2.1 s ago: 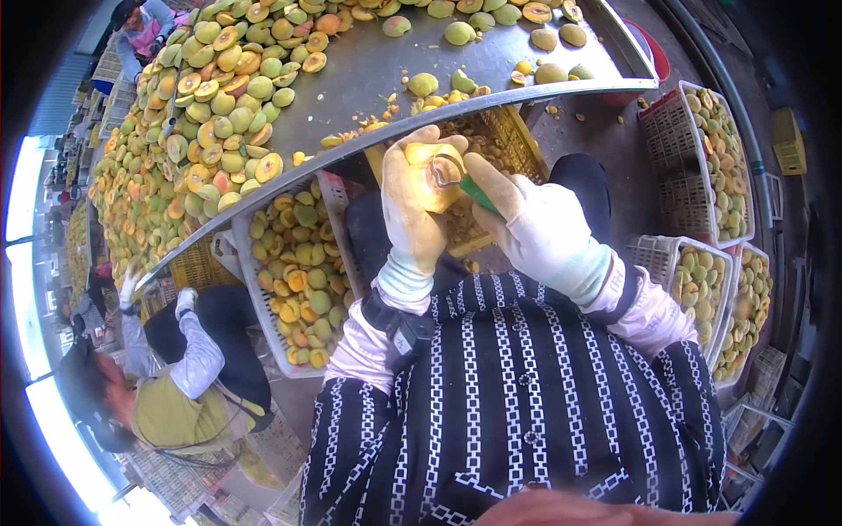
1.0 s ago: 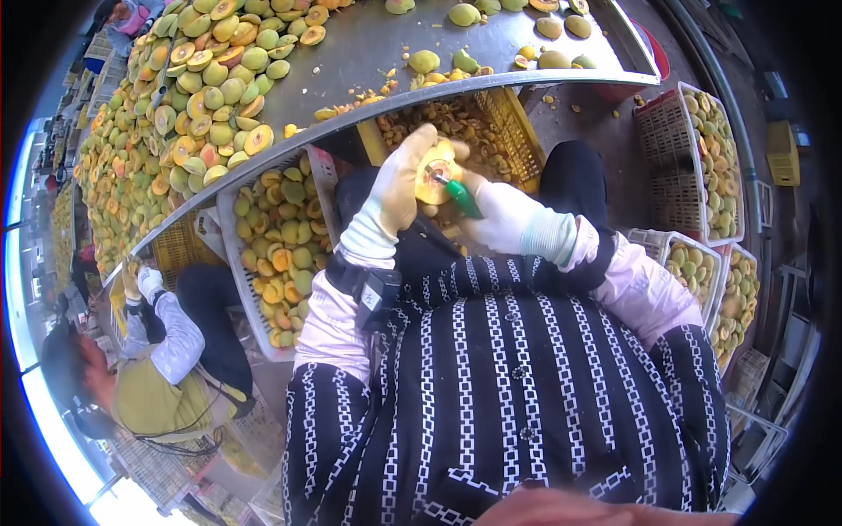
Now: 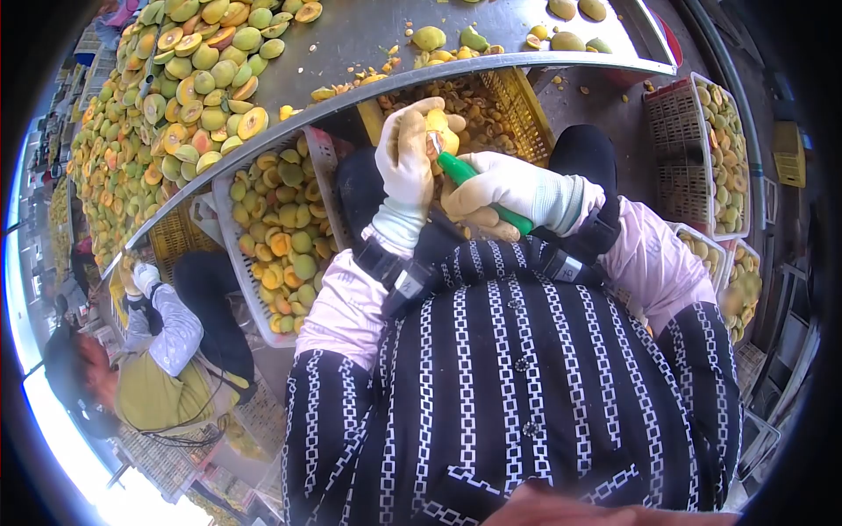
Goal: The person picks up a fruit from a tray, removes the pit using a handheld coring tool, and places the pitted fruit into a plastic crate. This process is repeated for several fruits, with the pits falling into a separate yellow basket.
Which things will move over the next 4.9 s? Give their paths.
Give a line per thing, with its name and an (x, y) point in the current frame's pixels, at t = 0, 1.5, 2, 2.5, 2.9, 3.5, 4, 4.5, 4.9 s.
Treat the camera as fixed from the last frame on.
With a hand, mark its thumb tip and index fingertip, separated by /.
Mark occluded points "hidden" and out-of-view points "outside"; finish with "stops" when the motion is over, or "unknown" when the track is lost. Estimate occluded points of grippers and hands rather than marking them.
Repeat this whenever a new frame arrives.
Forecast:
green-handled coring tool: (459, 171) (506, 128) (536, 170) (568, 126) (541, 128) (442, 131) (417, 110) (455, 155) (471, 129)
yellow peach half: (439, 138) (475, 164) (486, 178) (485, 176) (473, 156) (335, 163) (379, 151) (399, 170) (400, 181)
left hand: (411, 111)/(437, 104) (474, 157)/(474, 129) (484, 164)/(494, 149) (480, 162)/(500, 160) (467, 152)/(479, 135) (326, 177)/(323, 142) (363, 159)/(345, 124) (395, 167)/(384, 140) (396, 177)/(393, 152)
right hand: (458, 208)/(476, 215) (505, 146)/(508, 127) (536, 183)/(529, 148) (545, 147)/(546, 116) (523, 141)/(519, 126) (430, 149)/(429, 134) (404, 143)/(399, 113) (449, 175)/(441, 135) (472, 150)/(472, 121)

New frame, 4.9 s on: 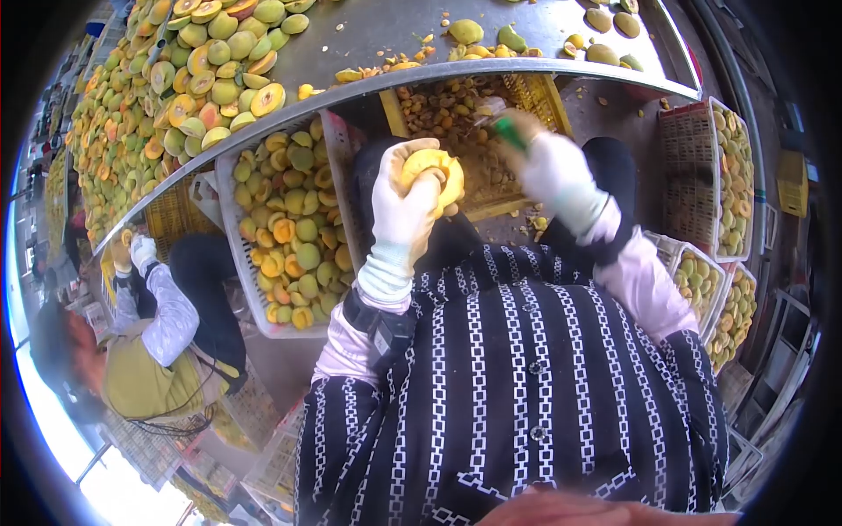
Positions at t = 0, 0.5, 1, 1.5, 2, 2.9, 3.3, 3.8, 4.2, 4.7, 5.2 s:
green-handled coring tool: (508, 131) (526, 156) (510, 150) (495, 145) (583, 34) (583, 15) (583, 13) (559, 140) (535, 182) (540, 215) (537, 187)
yellow peach half: (433, 178) (297, 226) hidden hidden hidden hidden hidden hidden hidden hidden hidden
yellow peach half: hidden hidden hidden hidden outside outside outside (483, 97) (507, 145) (515, 177) (528, 154)
left hand: (430, 173)/(427, 146) (293, 224)/(284, 216) (245, 182)/(231, 189) (264, 166)/(244, 169) (218, 139)/(218, 128) outside outside (404, 67)/(472, 48) (432, 104)/(498, 78) (473, 110)/(528, 130) (500, 129)/(515, 96)
right hand: (508, 153)/(509, 123) (520, 166)/(521, 145) (502, 161)/(505, 140) (487, 153)/(493, 134) (571, 35)/(568, 26) (577, 22)/outside (576, 26)/outside (573, 171)/(568, 114) (545, 209)/(534, 151) (539, 234)/(528, 174) (545, 226)/(522, 164)

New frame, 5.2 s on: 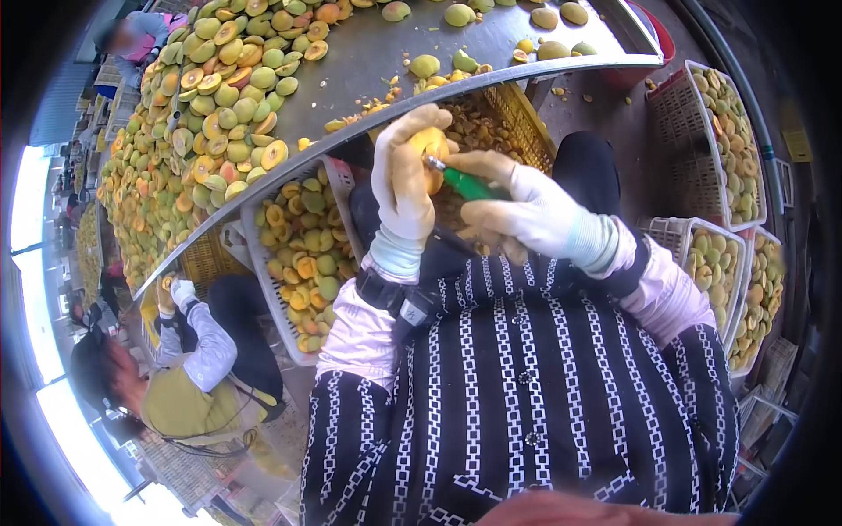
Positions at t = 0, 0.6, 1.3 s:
green-handled coring tool: (464, 184) (483, 166) (506, 159)
yellow peach half: (428, 158) (453, 147) (450, 118)
left hand: (405, 145)/(427, 115) (411, 110)/(455, 106) (419, 95)/(440, 85)
right hand: (474, 215)/(452, 169) (491, 188)/(469, 155) (519, 153)/(481, 140)

